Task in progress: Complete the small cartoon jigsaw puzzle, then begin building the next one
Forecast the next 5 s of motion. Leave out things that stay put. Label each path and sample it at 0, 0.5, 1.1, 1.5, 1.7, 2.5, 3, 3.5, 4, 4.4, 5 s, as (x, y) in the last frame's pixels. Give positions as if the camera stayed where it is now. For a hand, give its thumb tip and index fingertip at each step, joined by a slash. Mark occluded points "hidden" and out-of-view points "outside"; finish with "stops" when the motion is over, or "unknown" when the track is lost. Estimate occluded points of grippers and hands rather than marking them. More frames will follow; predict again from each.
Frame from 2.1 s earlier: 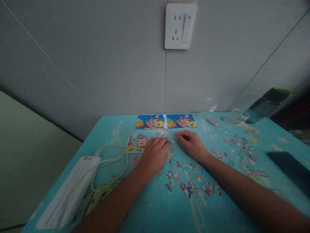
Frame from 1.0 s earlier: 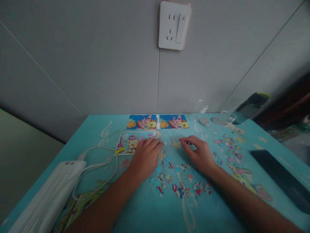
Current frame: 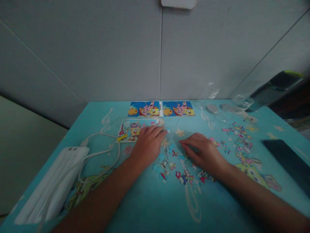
right hand: (184, 147)/(179, 145) (181, 153)/(175, 152) (165, 169)/(165, 165) (174, 163)/(171, 164) (173, 168)/(169, 167) (171, 156)/(171, 154) (173, 156)/(171, 155) (193, 131)/(190, 132) (186, 128)/(181, 128) (184, 148)/(181, 144) (185, 151)/(175, 150)

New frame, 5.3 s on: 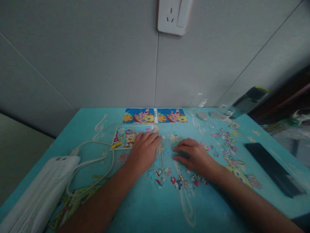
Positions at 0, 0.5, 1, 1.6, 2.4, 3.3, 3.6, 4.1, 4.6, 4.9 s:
small light-blue puzzle piece: (173, 156) (174, 155) (167, 136) (166, 132) (171, 135) (169, 136) stops
right hand: (175, 158)/(173, 153) (176, 156)/(175, 155) (169, 135)/(168, 137) (170, 134)/(168, 130) (173, 135)/(173, 136) (173, 135)/(171, 136) (178, 149)/(176, 148) (174, 163)/(168, 164) (194, 141)/(189, 140) (195, 141)/(191, 139)

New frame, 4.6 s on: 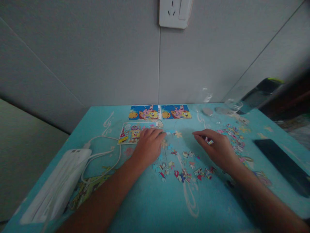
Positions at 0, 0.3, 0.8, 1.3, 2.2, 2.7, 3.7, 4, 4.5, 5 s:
small light-blue puzzle piece: hidden (183, 162) (183, 162) (182, 161) (176, 130) stops
right hand: (198, 137)/(193, 136) (200, 137)/(195, 135) (186, 165)/(184, 162) (186, 162)/(184, 160) (178, 130)/(176, 131) (179, 129)/(178, 131) (194, 141)/(191, 143) (195, 142)/(192, 143) (193, 151)/(190, 150) (190, 149)/(186, 150)

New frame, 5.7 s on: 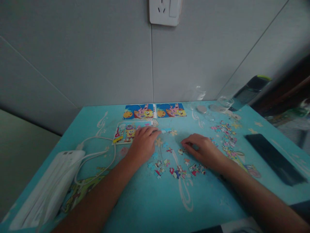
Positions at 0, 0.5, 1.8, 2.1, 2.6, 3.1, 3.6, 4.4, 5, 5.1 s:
small turquoise puzzle piece: (151, 166) (151, 166) (153, 170) (167, 150) (185, 135) (184, 136) (184, 137) (184, 139) (184, 134) (180, 132)
right hand: (186, 146)/(181, 146) (185, 146)/(181, 146) (157, 170)/(154, 173) (166, 151)/(163, 147) (188, 135)/(185, 134) (189, 135)/(183, 133) (188, 137)/(185, 137) (187, 141)/(184, 137) (185, 131)/(186, 134) (182, 129)/(182, 132)

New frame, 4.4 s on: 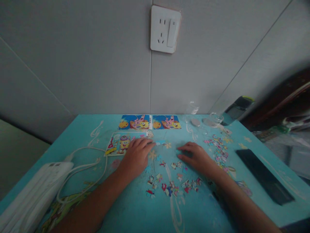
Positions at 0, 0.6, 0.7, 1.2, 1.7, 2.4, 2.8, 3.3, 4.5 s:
small turquoise puzzle piece: (178, 152) (178, 147) (174, 145) (174, 142) (173, 140) (174, 143) stops
small blue puzzle piece: hidden hidden hidden (149, 170) (149, 170) (150, 170) (151, 169) (155, 160) (181, 152)
right hand: (181, 154)/(178, 151) (180, 145)/(180, 147) (176, 142)/(176, 144) (177, 140)/(177, 143) (178, 141)/(176, 141) (151, 175)/(149, 168) (152, 175)/(151, 169) (159, 164)/(152, 164) (184, 150)/(182, 151)

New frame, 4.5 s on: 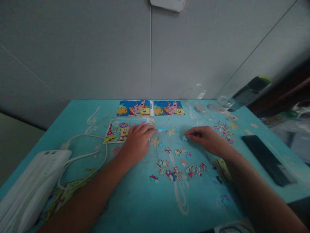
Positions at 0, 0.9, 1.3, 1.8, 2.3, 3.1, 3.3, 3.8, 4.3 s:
blue puzzle piece with pink spot: (225, 199) (225, 199) (227, 201) (225, 198) (191, 138) (181, 130) stops
right hand: (188, 137)/(186, 138) (227, 179)/(221, 179) (235, 206)/(226, 201) (229, 202)/(229, 201) (195, 139)/(189, 135) (183, 128)/(182, 130) (183, 128)/(182, 130) (183, 129)/(182, 130) (184, 130)/(180, 127)

